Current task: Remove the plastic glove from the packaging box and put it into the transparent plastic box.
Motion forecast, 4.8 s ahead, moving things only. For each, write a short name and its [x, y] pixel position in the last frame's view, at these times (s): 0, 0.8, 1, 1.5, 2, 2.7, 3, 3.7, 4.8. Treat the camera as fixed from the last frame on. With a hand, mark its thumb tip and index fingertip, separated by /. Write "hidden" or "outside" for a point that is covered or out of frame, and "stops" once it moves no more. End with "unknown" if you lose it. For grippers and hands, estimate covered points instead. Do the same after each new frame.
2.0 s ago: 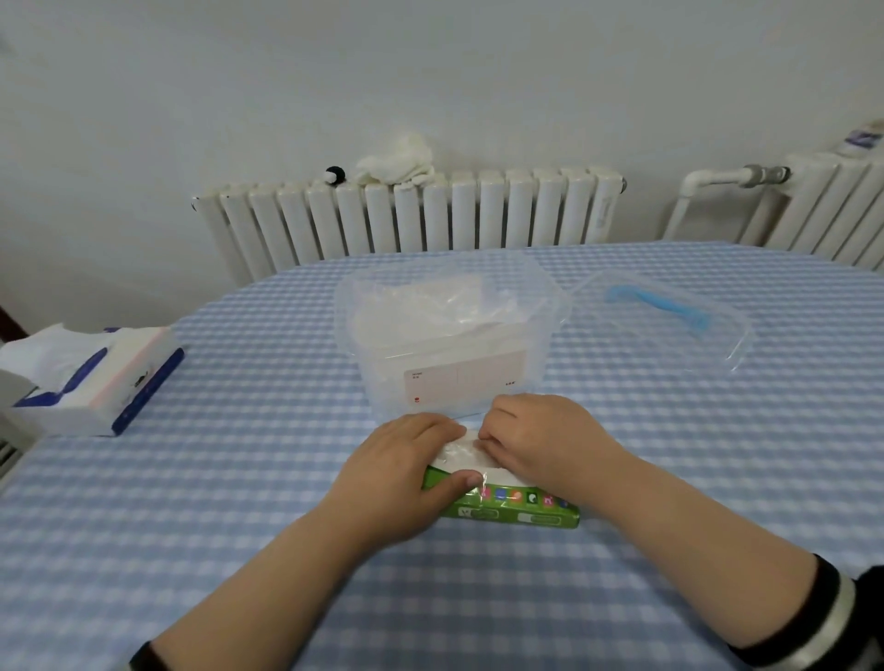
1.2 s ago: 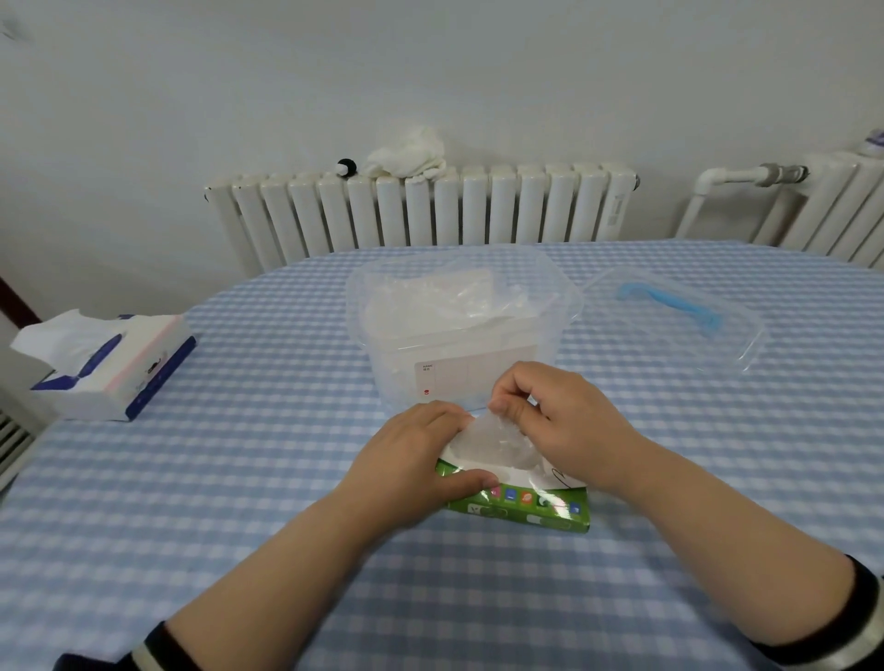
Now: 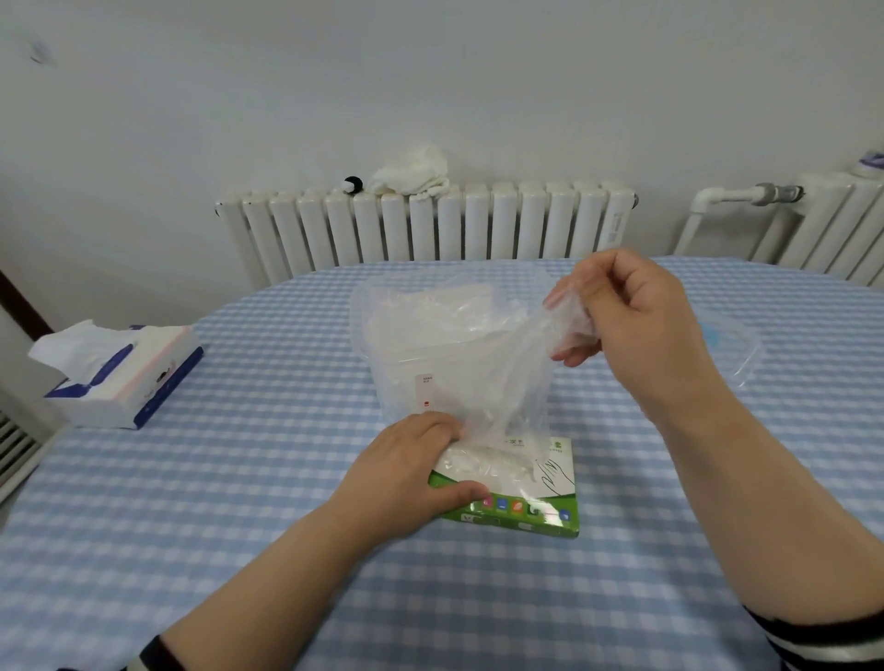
clear plastic glove: [504, 367] [512, 348] [478, 319] [454, 303] [442, 332] hidden hidden hidden hidden
clear plastic glove: hidden hidden hidden hidden hidden hidden hidden [482, 457] [544, 399]
left hand: [492, 485]/[473, 420] [472, 262]/[471, 204] [411, 241]/[413, 221] [384, 286]/[414, 277] [410, 344]/[402, 323] [416, 298]/[404, 292] [399, 266]/[404, 266] [507, 481]/[492, 428] [551, 338]/[551, 320]
right hand: [588, 252]/[572, 277] [522, 330]/[541, 307] [545, 286]/[556, 292] [481, 227]/[496, 216] [437, 320]/[454, 325] [493, 295]/[489, 303] [464, 440]/[466, 412] [486, 429]/[495, 427] [563, 300]/[569, 374]

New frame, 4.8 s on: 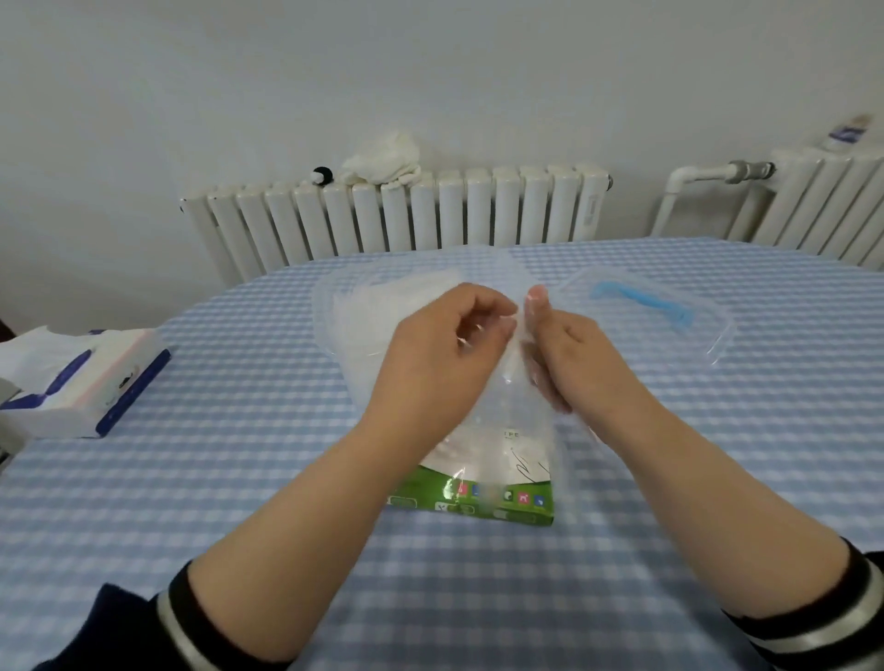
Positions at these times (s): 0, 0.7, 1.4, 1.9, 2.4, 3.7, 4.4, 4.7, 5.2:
clear plastic glove: [508, 387] [420, 307] [427, 305] [428, 319] [415, 319] hidden hidden hidden hidden
clear plastic glove: hidden hidden hidden hidden hidden [449, 445] [451, 446] [465, 426] [510, 342]
left hand: [512, 325]/[511, 306] [366, 275]/[377, 272] [388, 326]/[376, 306] [416, 326]/[384, 307] [368, 335]/[356, 327] [476, 468]/[461, 407] [480, 476]/[455, 435] [486, 474]/[458, 419] [492, 415]/[425, 356]
right hand: [523, 285]/[534, 360] [447, 272]/[459, 273] [510, 231]/[481, 217] [381, 292]/[404, 305] [444, 349]/[448, 354] [460, 443]/[469, 428] [444, 411]/[458, 420] [462, 371]/[472, 384] [569, 265]/[573, 303]

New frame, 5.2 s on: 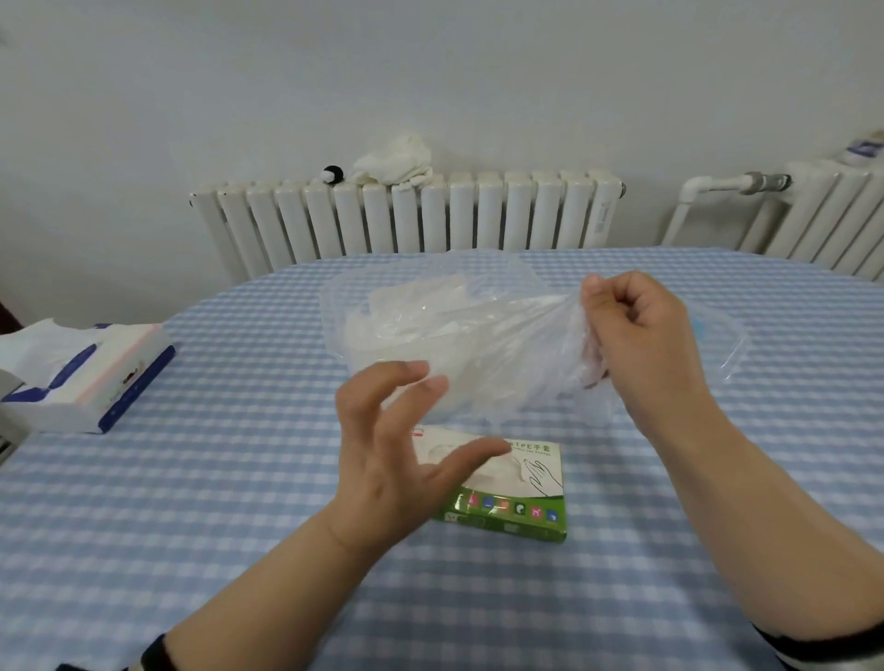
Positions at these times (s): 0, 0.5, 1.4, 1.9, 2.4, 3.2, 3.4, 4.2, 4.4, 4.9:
clear plastic glove: [525, 353] [565, 374] [441, 296] [425, 317] hidden hidden hidden hidden hidden hidden
clear plastic glove: hidden hidden hidden hidden hidden [463, 458] [452, 456] [484, 429] [507, 398] [551, 386]
left hand: [507, 429]/[440, 366] [541, 330]/[534, 331] [392, 275]/[378, 265] [395, 348]/[370, 327] [446, 376]/[452, 365] [481, 481]/[467, 432] [478, 479]/[467, 437] [492, 481]/[473, 416] [485, 480]/[466, 420] [558, 421]/[526, 332]
right hand: [589, 275]/[592, 315] [565, 276]/[557, 334] [509, 239]/[491, 213] [459, 341]/[467, 322] [476, 326]/[469, 326] [486, 451]/[503, 449] [464, 434]/[486, 452] [495, 366]/[494, 382] [554, 313]/[546, 323] [555, 302]/[576, 340]

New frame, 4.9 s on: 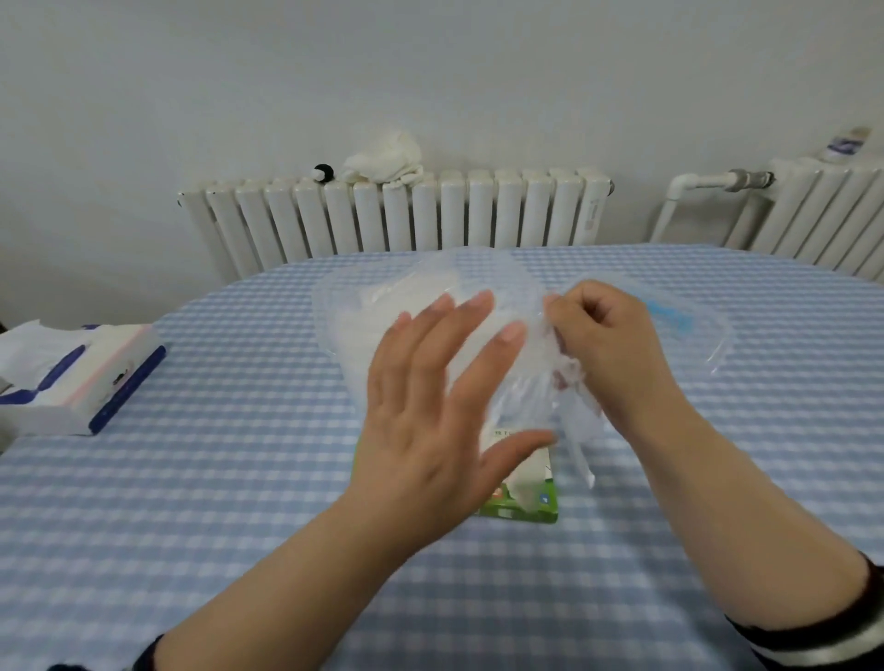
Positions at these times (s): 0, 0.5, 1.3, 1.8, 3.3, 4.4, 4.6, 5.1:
green and white glove box: [508, 490] [508, 490] [508, 490] [508, 490] [475, 476] [452, 474] [456, 475] [445, 474]
clear plastic glove: [541, 380] [477, 336] [417, 308] [417, 321] hidden hidden hidden hidden
clear plastic glove: hidden hidden hidden hidden [453, 448] [488, 356] [524, 364] [507, 406]
left hand: [549, 413]/[516, 326] [429, 227]/[435, 239] [361, 289]/[378, 261] [352, 310]/[363, 315] [481, 467]/[457, 418] [471, 473]/[440, 428] [470, 465]/[435, 395] [519, 313]/[511, 313]
right hand: [544, 298]/[566, 335] [516, 285]/[532, 276] [437, 329]/[438, 285] [456, 345]/[438, 317] [459, 426]/[473, 434] [527, 289]/[529, 309] [565, 267]/[567, 308] [520, 292]/[515, 364]

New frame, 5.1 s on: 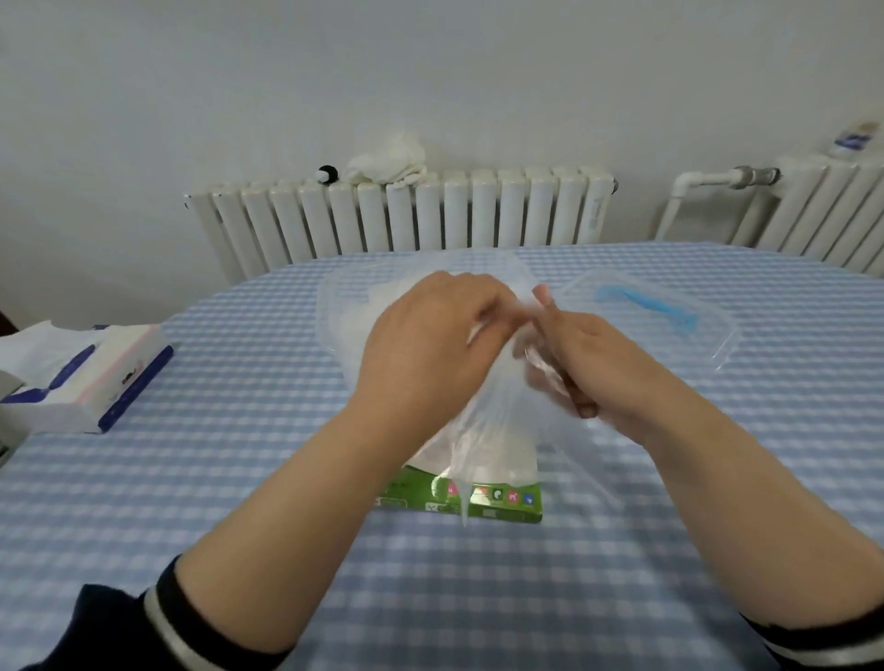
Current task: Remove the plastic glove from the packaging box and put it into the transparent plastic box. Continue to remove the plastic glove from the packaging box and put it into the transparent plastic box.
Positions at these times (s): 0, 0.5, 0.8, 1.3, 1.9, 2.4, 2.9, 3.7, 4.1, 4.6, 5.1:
clear plastic glove: [508, 401] [450, 290] [426, 295] [438, 303] [434, 301] hidden hidden hidden hidden hidden hidden
clear plastic glove: hidden hidden hidden hidden hidden hidden [442, 449] [463, 438] [475, 427] [541, 340] [576, 358]
left hand: [520, 308]/[512, 309] [398, 227]/[397, 204] [383, 278]/[380, 227] [420, 342]/[428, 317] [419, 331]/[422, 304] [440, 386]/[440, 388] [476, 471]/[461, 422] [485, 493]/[456, 428] [481, 496]/[450, 414] [506, 448]/[439, 365] [532, 273]/[529, 269]
right hand: [520, 288]/[517, 360] [506, 250]/[511, 232] [466, 275]/[466, 253] [439, 274]/[446, 239] [457, 293]/[457, 299] [448, 407]/[452, 406] [453, 432]/[461, 431] [459, 393]/[466, 404] [482, 375]/[486, 388] [578, 273]/[579, 303] [615, 241]/[496, 287]

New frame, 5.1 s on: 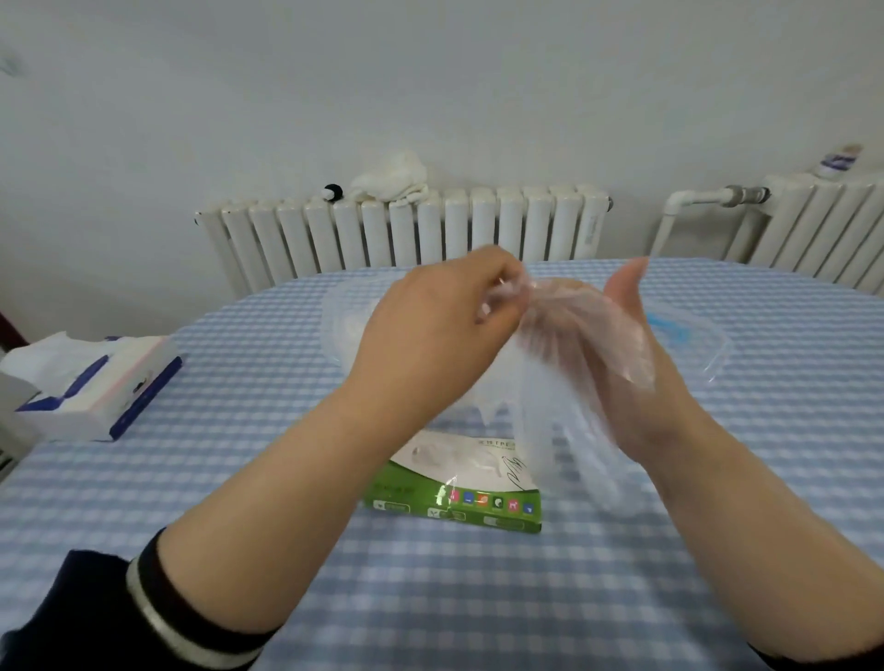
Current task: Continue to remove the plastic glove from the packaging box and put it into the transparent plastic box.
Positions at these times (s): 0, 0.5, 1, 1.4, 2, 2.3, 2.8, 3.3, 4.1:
clear plastic glove: [566, 367] [437, 287] [417, 298] [426, 321] [425, 325] [427, 325] hidden hidden hidden
clear plastic glove: hidden hidden hidden hidden hidden hidden hidden [447, 454] [456, 424]
left hand: [525, 288]/[522, 284] [405, 237]/[377, 233] [369, 291]/[372, 257] [375, 320]/[385, 305] [378, 352]/[372, 352] [386, 370]/[381, 337] [410, 302]/[440, 290] [479, 495]/[453, 410] [471, 492]/[444, 397]
right hand: [599, 260]/[492, 301] [499, 265]/[501, 275] [443, 263]/[458, 238] [465, 356]/[463, 353] [468, 359]/[466, 350] [465, 360]/[452, 315] [456, 417]/[453, 414] [450, 443]/[464, 444] [440, 407]/[436, 427]

